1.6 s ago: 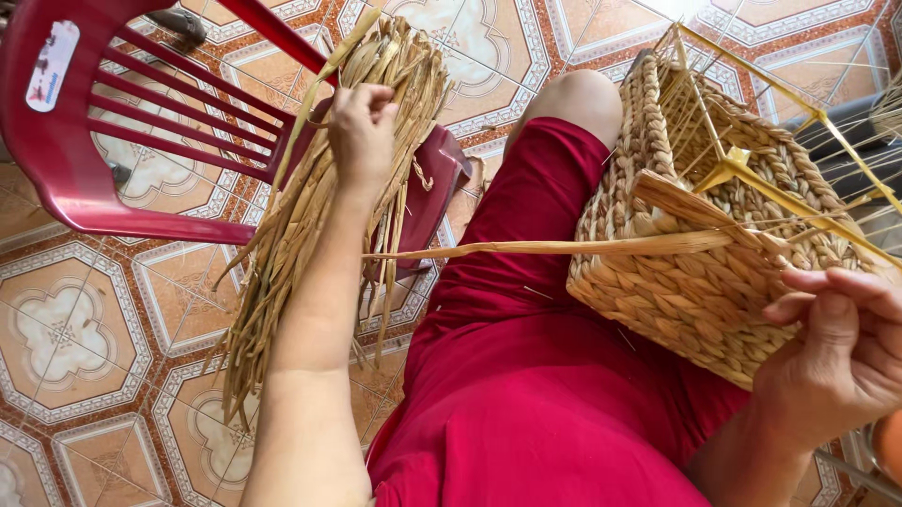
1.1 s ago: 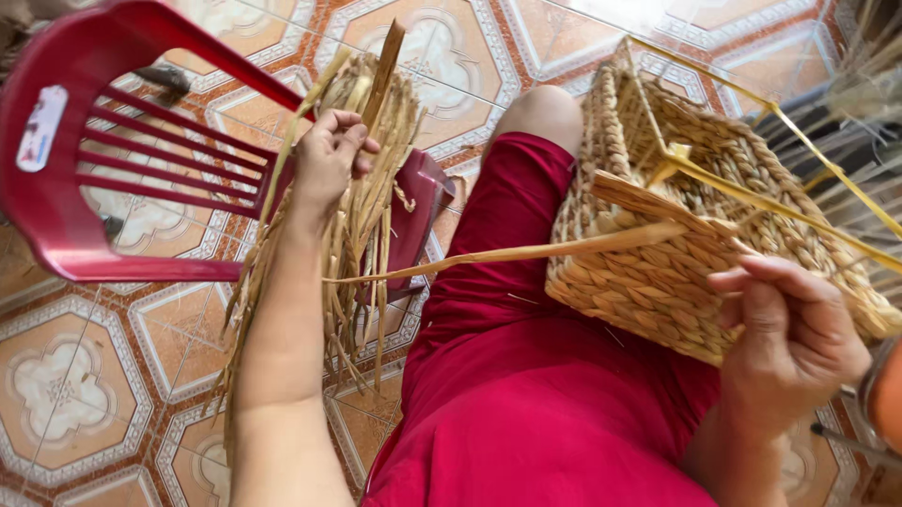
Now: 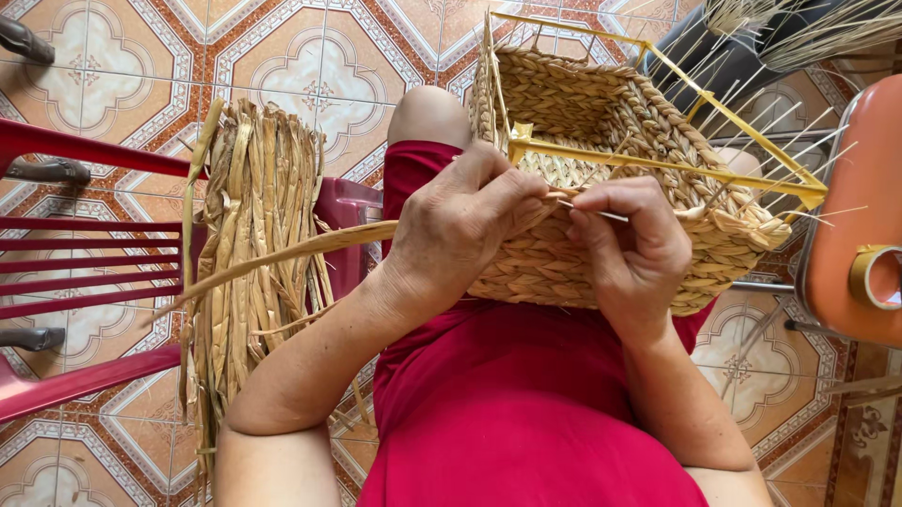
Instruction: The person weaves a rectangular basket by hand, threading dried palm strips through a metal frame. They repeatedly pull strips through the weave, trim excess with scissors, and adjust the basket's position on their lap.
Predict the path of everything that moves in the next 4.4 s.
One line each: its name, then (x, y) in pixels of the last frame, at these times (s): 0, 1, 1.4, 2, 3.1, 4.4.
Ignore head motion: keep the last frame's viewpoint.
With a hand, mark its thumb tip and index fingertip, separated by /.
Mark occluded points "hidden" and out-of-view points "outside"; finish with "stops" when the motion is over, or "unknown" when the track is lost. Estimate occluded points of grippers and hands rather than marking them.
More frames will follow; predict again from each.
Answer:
dried palm strip: (338, 239) (309, 202) (298, 232) (444, 75) (669, 150) (404, 152)
dried palm strip: (303, 321) (360, 316) (295, 221) (312, 334) (439, 279) (439, 279)
left hand: (544, 207)/(539, 182) (513, 235)/(511, 216) (481, 200)/(501, 180) (515, 228)/(500, 206) (465, 150)/(475, 136) (290, 105)/(323, 93)
right hand: (576, 207)/(588, 200) (562, 171)/(569, 171) (550, 207)/(552, 179) (537, 173)/(544, 160) (718, 209)/(701, 198) (605, 217)/(608, 193)

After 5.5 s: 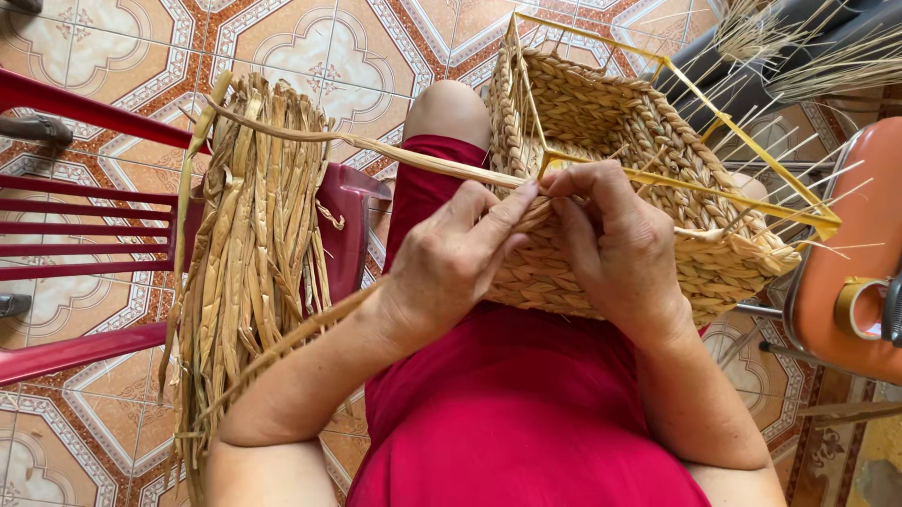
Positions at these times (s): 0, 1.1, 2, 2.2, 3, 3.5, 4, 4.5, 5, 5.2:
woven basket with yellow metal frame: (627, 176) (663, 179) (553, 190) (556, 185) (548, 183) (544, 180) (546, 183) (562, 173) (561, 172) (543, 178)
dried palm strip: (381, 149) (563, 140) (548, 294) (553, 286) (702, 212) (594, 127) (541, 174) (501, 158) (518, 142) (519, 149)
dried palm strip: (331, 317) (594, 155) (556, 231) (579, 204) (532, 70) (614, 262) (636, 250) (698, 198) (541, 123) (542, 180)
left hand: (525, 235)/(538, 175) (475, 64)/(489, 53) (414, 121)/(378, 91) (483, 132)/(464, 97) (681, 222)/(689, 205) (704, 195)/(705, 187) (615, 198)/(613, 201) (645, 232)/(631, 207) (700, 205)/(695, 189) (667, 198)/(666, 194)
right hand: (562, 196)/(565, 183) (725, 174)/(744, 184) (722, 218)/(727, 201) (716, 213)/(730, 190) (699, 192)/(709, 183) (700, 187)/(699, 178) (695, 191)/(699, 184) (714, 196)/(722, 171) (695, 184)/(698, 173) (699, 186)/(703, 176)

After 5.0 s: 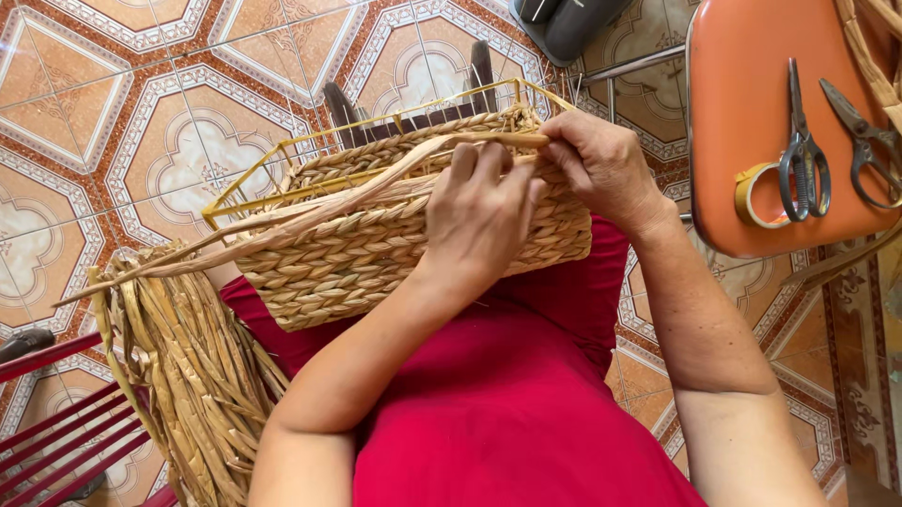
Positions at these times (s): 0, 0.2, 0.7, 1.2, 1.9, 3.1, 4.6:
dried palm strip: (338, 214) (351, 212) (377, 208) (391, 223) (357, 257) (356, 261) hidden
dried palm strip: (331, 204) (366, 251) (514, 191) (526, 181) (302, 90) (346, 235) (357, 237)
left hand: (545, 179)/(533, 167) (536, 163)/(536, 156) (485, 182)/(474, 167) (494, 200)/(491, 194) (525, 159)/(516, 152) (471, 190)/(471, 183) (480, 227)/(459, 190)
right hand: (550, 141)/(546, 132) (555, 142)/(553, 131) (544, 150)/(534, 142) (560, 125)/(559, 115) (542, 148)/(533, 135) (524, 164)/(522, 142) (509, 148)/(511, 140)

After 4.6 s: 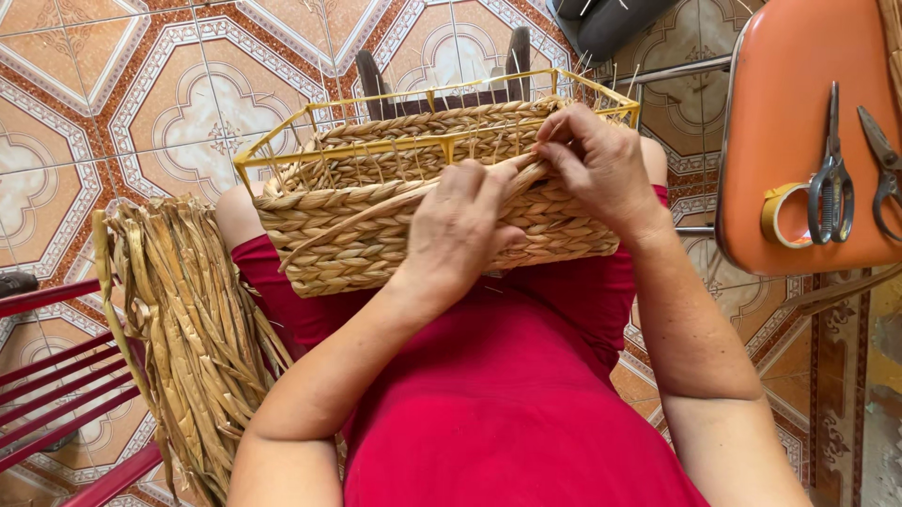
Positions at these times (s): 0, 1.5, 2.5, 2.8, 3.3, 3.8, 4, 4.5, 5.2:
dried palm strip: hidden (463, 227) (327, 285) (339, 299) (407, 193) (468, 209) (496, 180) (437, 88) (321, 210)
dried palm strip: (381, 211) (322, 210) (419, 111) (527, 111) (488, 146) (451, 178) (376, 211) (325, 231) (454, 198)
left hand: (506, 216)/(493, 175) (453, 194)/(450, 170) (514, 156)/(510, 145) (512, 160)/(499, 152) (508, 167)/(504, 155) (439, 199)/(426, 172) (464, 210)/(474, 151) (489, 171)/(479, 162) (427, 189)/(414, 185)
right hand: (545, 140)/(549, 132) (518, 148)/(527, 141) (525, 146)/(525, 137) (527, 146)/(528, 138) (521, 143)/(514, 137) (509, 143)/(510, 137) (533, 129)/(528, 124) (499, 151)/(498, 141) (492, 156)/(489, 148)

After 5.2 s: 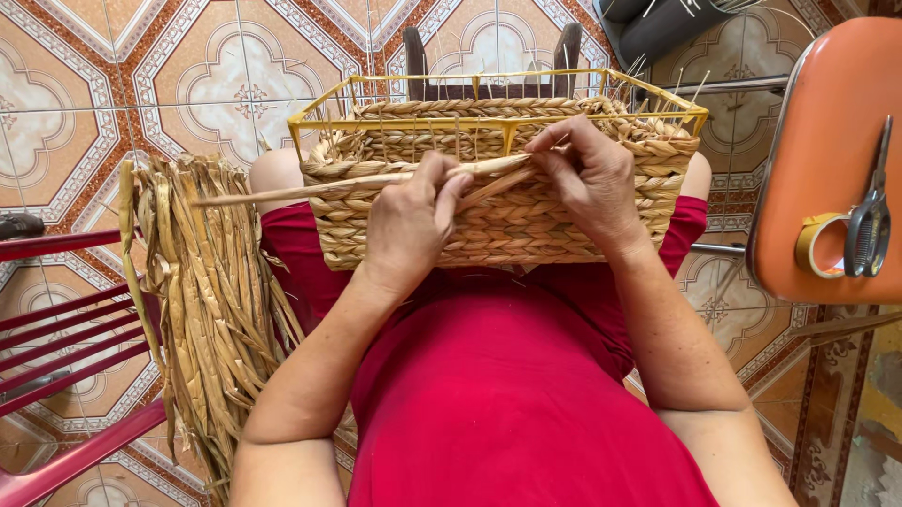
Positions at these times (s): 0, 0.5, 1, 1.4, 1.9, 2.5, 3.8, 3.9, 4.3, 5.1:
woven basket with yellow metal frame: (496, 172) (497, 170) (501, 175) (478, 155) (453, 143) (470, 162) (496, 173) (497, 173) (504, 173) (496, 171)
dried palm strip: (359, 183) (380, 154) (341, 167) (361, 236) hidden hidden (492, 162) (488, 153) (406, 182) (277, 171)
dried palm strip: (493, 187) (530, 173) (456, 46) (491, 27) (559, 26) (517, 142) (509, 182) (502, 193) (502, 193) (512, 127)
left hand: (469, 175)/(456, 169) (498, 187)/(505, 170) (484, 176)/(480, 152) (512, 128)/(505, 122) (514, 97)/(521, 81) (498, 121)/(492, 122) (491, 170)/(476, 162) (484, 161)/(477, 158) (351, 185)/(338, 165) (434, 157)/(437, 142)
right hand: (538, 150)/(538, 141) (557, 144)/(552, 131) (534, 131)/(538, 117) (528, 111)/(509, 92) (499, 113)/(483, 79) (542, 94)/(549, 60) (663, 186)/(658, 175) (664, 184)/(660, 174) (662, 179)/(662, 172) (491, 163)/(486, 137)

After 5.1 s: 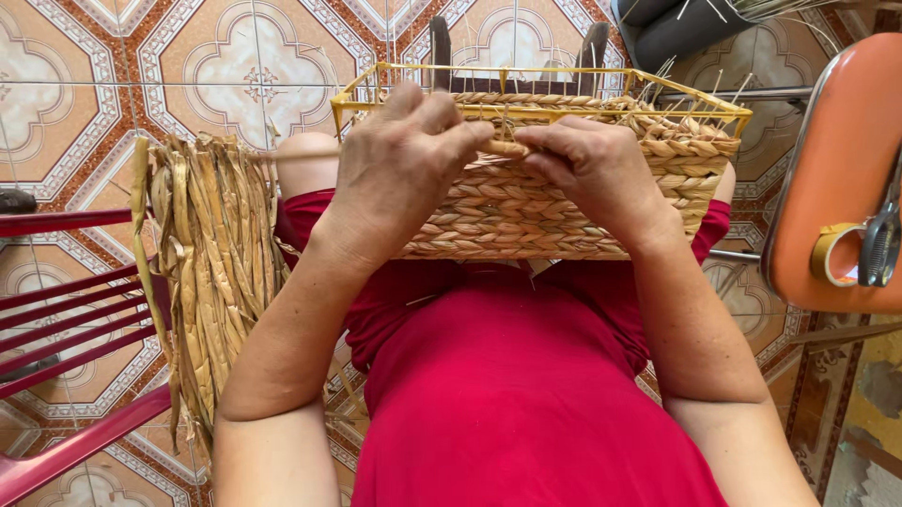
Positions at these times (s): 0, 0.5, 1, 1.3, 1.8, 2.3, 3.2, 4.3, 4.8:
dried palm strip: (310, 154) (357, 154) (395, 155) (389, 157) (375, 157) (362, 156) (436, 136) stops
dried palm strip: (550, 123) (560, 75) (487, 187) (467, 201) (500, 144) (539, 77) (419, 188) stops
left hand: (475, 148)/(480, 132) (526, 148)/(523, 137) (465, 156)/(456, 140) (438, 171)/(424, 154) (466, 154)/(465, 145) (518, 138)/(509, 138) (357, 169)/(346, 141) (196, 181)/(193, 188) (178, 186)/(170, 190)
right hand: (527, 158)/(524, 131) (550, 136)/(551, 126) (530, 148)/(527, 137) (530, 134)/(537, 130) (507, 148)/(506, 131) (529, 133)/(530, 125) (564, 143)/(567, 116) (595, 158)/(591, 158) (591, 159)/(586, 159)

